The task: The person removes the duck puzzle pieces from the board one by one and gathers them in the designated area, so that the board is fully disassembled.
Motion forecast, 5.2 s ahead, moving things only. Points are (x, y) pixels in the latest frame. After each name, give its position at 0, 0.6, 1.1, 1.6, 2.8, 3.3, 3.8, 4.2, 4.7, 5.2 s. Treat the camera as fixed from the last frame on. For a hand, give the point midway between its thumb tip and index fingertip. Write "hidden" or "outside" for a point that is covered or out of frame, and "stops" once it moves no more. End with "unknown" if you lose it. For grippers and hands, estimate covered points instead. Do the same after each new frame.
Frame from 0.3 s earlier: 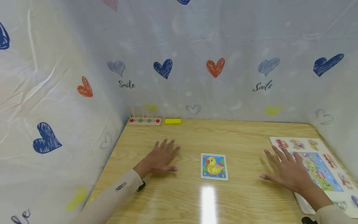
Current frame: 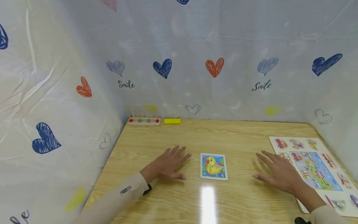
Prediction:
left hand: (187, 166) (212, 190) (218, 195) (217, 195) unknown
right hand: (254, 165) (231, 162) (221, 159) (212, 157) (206, 159) stops

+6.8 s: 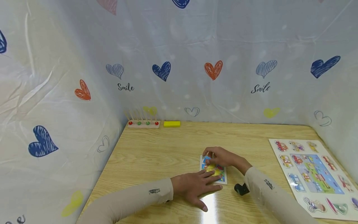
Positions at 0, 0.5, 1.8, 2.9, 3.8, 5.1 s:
blue puzzle piece with orange duck beak: (207, 159) (208, 158) (224, 151) (233, 152) stops
right hand: (204, 160) (205, 158) (222, 149) (232, 152) (232, 156) (233, 155)

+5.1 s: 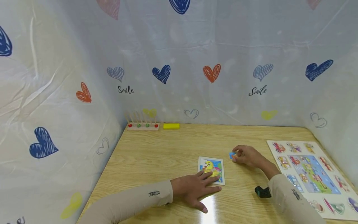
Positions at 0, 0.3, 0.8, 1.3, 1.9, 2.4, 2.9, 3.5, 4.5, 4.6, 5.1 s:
right hand: (232, 156) (230, 156) (221, 157) (210, 162) (206, 165) (206, 165) (206, 165) (205, 163) (208, 159) (208, 159) (211, 158)

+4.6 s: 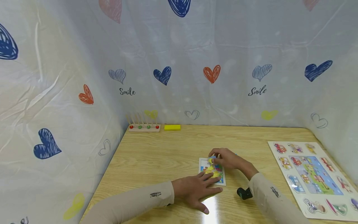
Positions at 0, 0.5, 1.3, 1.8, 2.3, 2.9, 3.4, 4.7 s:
puzzle piece with yellow duck head: (212, 160) (214, 159) (219, 161) (221, 159) (229, 158) (238, 157) (244, 157) (245, 157)
right hand: (209, 160) (212, 159) (216, 160) (220, 158) (227, 156) (237, 155) (243, 156) (244, 158)

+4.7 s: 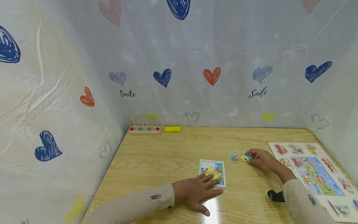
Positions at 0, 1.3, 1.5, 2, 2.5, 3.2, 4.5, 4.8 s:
right hand: (245, 159) (245, 156) (241, 156) (226, 161) (217, 169) (216, 170) (214, 167) (214, 165)

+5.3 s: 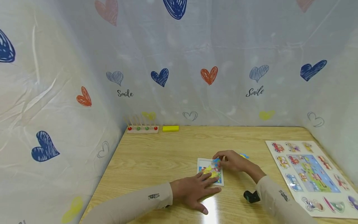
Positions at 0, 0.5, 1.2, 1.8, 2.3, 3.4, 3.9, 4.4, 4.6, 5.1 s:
blue puzzle piece with green patch: (216, 163) (220, 161) (228, 158) (238, 157) (246, 157) (255, 157) stops
right hand: (214, 162) (219, 161) (227, 157) (237, 154) (245, 154) (253, 156) (252, 157) (252, 156) (253, 155) (250, 153)

